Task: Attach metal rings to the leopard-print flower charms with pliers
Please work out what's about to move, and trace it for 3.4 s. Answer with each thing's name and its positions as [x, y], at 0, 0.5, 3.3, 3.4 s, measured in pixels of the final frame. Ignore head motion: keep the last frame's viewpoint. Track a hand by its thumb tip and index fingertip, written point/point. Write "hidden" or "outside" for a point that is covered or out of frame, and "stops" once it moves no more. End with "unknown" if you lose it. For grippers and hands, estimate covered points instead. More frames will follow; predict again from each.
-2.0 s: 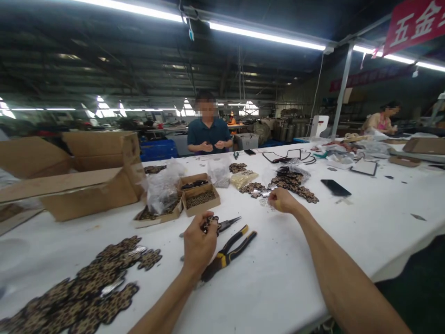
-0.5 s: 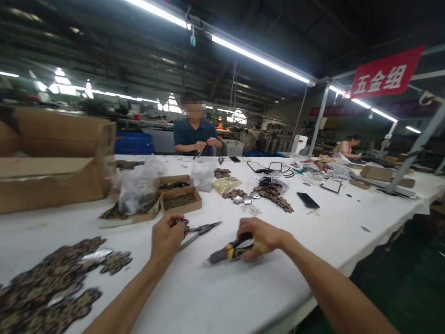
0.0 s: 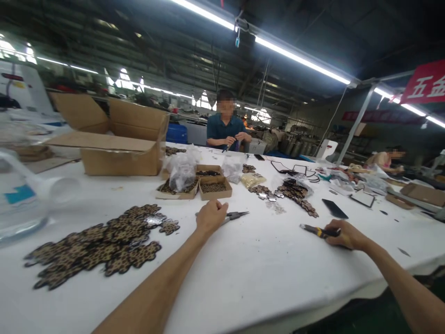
grey handled round-nose pliers: [230, 216] [230, 216] [245, 201] [250, 200]
left hand: [225, 205]/[221, 210] [226, 224]/[218, 217] unknown
right hand: [319, 226]/[315, 220] [284, 217]/[285, 218] [253, 198]/[249, 198] [253, 198]/[250, 196]

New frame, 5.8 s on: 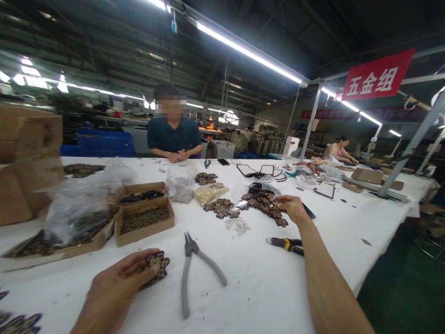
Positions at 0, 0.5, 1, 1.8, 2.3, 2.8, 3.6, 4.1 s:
leopard-print flower charm: [154, 266] [159, 265] [163, 264] [159, 279] [180, 260] [176, 264] [165, 278] [165, 303]
small metal ring: hidden hidden hidden hidden hidden hidden [220, 243] [184, 275]
right hand: [278, 205]/[277, 199] [269, 204]/[270, 201] [265, 224]/[262, 221] [237, 247]/[234, 246] [252, 236]/[249, 236] [236, 246]/[234, 245] [220, 246]/[222, 247] [187, 273]/[191, 268]

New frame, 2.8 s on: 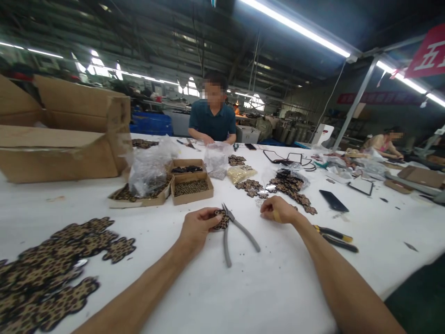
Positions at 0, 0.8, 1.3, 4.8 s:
grey handled round-nose pliers: [232, 225] [232, 225] [232, 225] [249, 200]
leopard-print flower charm: [220, 220] [213, 227] [216, 244] hidden
small metal ring: hidden [253, 211] [229, 227] hidden
left hand: [225, 217]/[222, 210] [220, 220]/[217, 218] [230, 225]/[232, 224] unknown
right hand: [266, 216]/[264, 216] [253, 213]/[254, 215] [232, 226]/[233, 224] [245, 193]/[255, 199]

